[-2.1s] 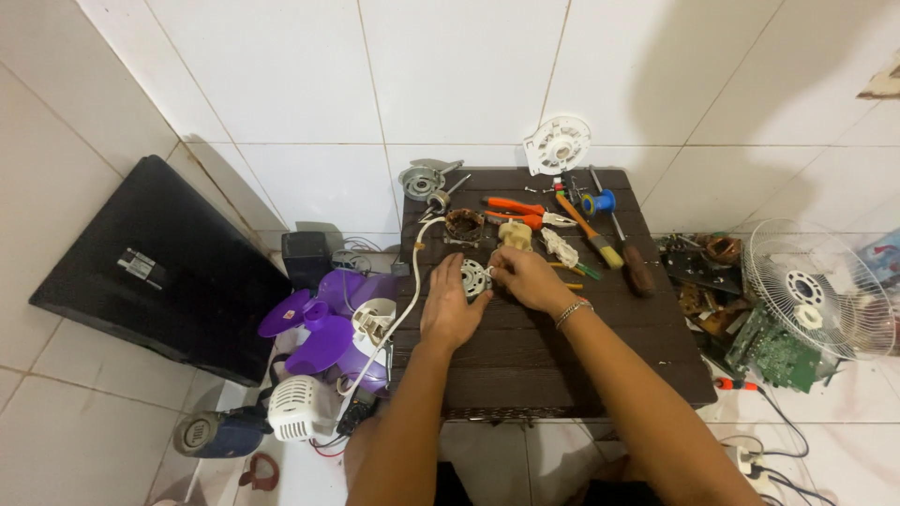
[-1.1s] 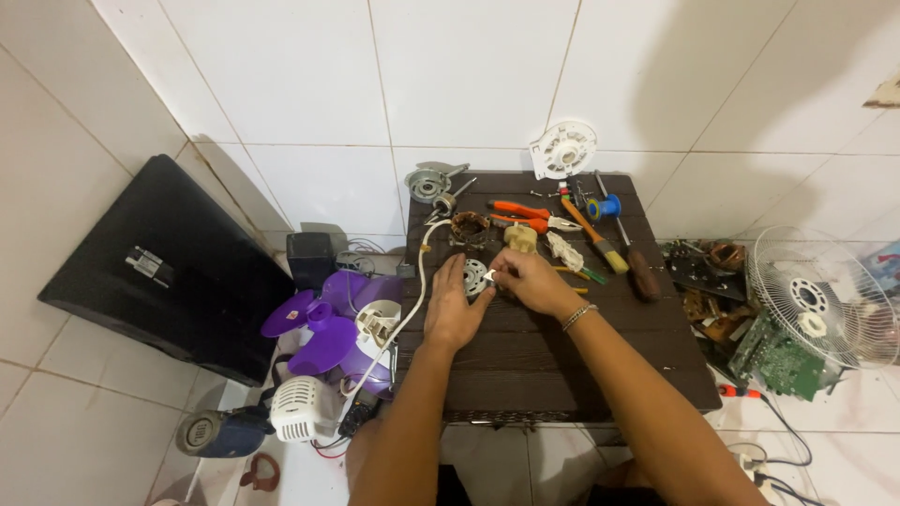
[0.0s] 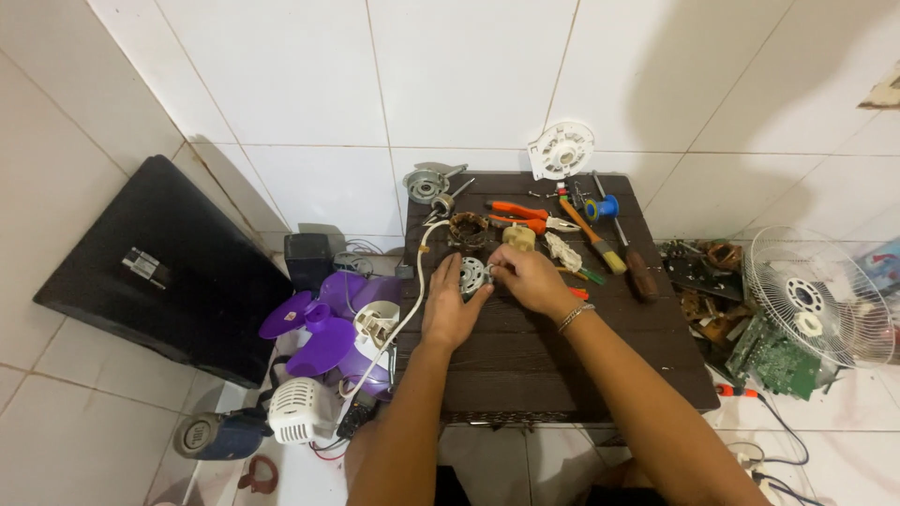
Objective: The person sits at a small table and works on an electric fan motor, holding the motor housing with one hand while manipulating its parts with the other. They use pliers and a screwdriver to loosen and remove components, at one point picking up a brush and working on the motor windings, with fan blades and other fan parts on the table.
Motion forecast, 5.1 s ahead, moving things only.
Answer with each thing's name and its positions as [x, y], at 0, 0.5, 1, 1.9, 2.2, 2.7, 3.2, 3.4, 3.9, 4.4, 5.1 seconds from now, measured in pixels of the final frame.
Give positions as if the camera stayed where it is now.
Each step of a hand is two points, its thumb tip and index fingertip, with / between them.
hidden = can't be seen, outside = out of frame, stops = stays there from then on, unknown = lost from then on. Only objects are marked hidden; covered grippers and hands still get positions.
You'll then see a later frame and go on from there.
red utility knife: [578, 294] [578, 293] [580, 291] [578, 296] [568, 306] [554, 320] [555, 324] [554, 323] [543, 331] [546, 325] [562, 303]
left hand: [489, 286]/[457, 256] [490, 287]/[458, 257] [491, 290]/[459, 256] [492, 295]/[462, 259] [490, 298]/[463, 259] [493, 293]/[464, 258] [468, 283]/[468, 260] [483, 282]/[466, 258] [489, 293]/[465, 253] [494, 291]/[470, 252] [496, 298]/[454, 255]
right hand: [493, 273]/[495, 268] [492, 273]/[493, 267] [490, 277]/[491, 273] [492, 282]/[491, 275] [509, 257]/[512, 251] [530, 271]/[529, 256] [538, 272]/[531, 257] [535, 270]/[531, 255] [529, 275]/[524, 259] [531, 268]/[525, 260] [539, 265]/[526, 254]

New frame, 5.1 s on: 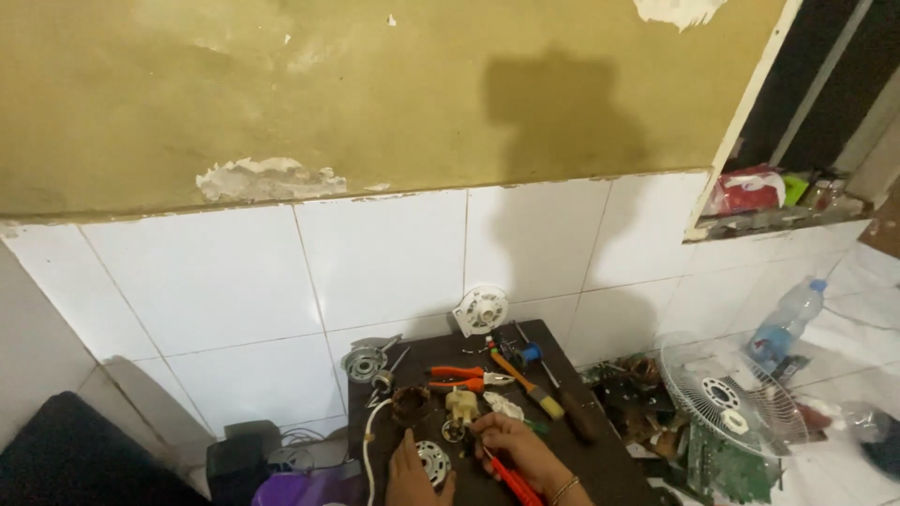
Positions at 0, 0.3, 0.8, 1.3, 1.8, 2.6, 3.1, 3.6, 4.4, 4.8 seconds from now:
red utility knife: [515, 482] [504, 482] [510, 493] [509, 495] [516, 505] [510, 482] [547, 481] [542, 479] [542, 479] [551, 477]
left hand: [453, 475]/[409, 432] [451, 474]/[409, 428] [445, 475]/[401, 439] [443, 477]/[409, 432] [451, 479]/[419, 438] [454, 489]/[429, 439] stops
right hand: [488, 443]/[475, 431] [488, 446]/[474, 436] [488, 451]/[476, 441] [485, 451]/[475, 441] [490, 452]/[479, 443] [478, 443]/[478, 437] [465, 464]/[465, 455] [463, 461]/[464, 455] [465, 457]/[465, 455] [468, 464]/[470, 458]

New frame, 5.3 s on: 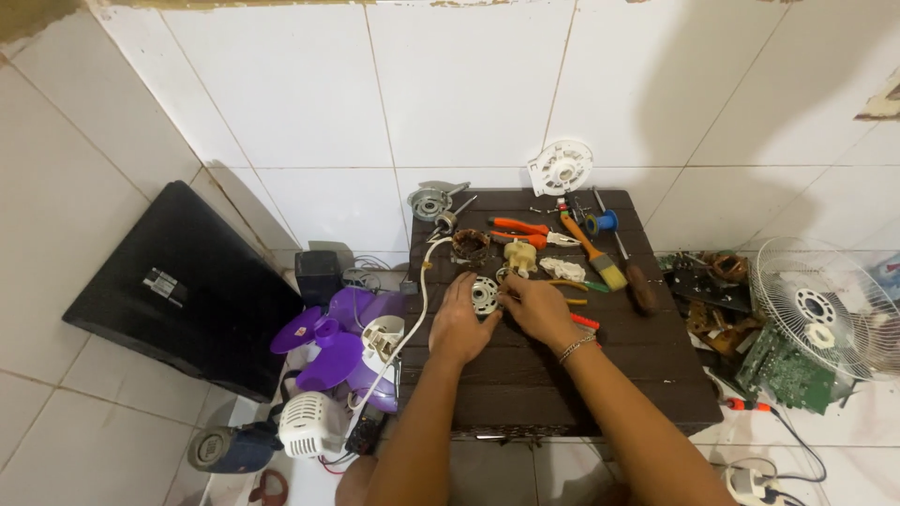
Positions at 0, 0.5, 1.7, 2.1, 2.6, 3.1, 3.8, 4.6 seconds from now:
red utility knife: [585, 322] [580, 329] [583, 336] [583, 336] [579, 337] [576, 335] [577, 338] [581, 331]

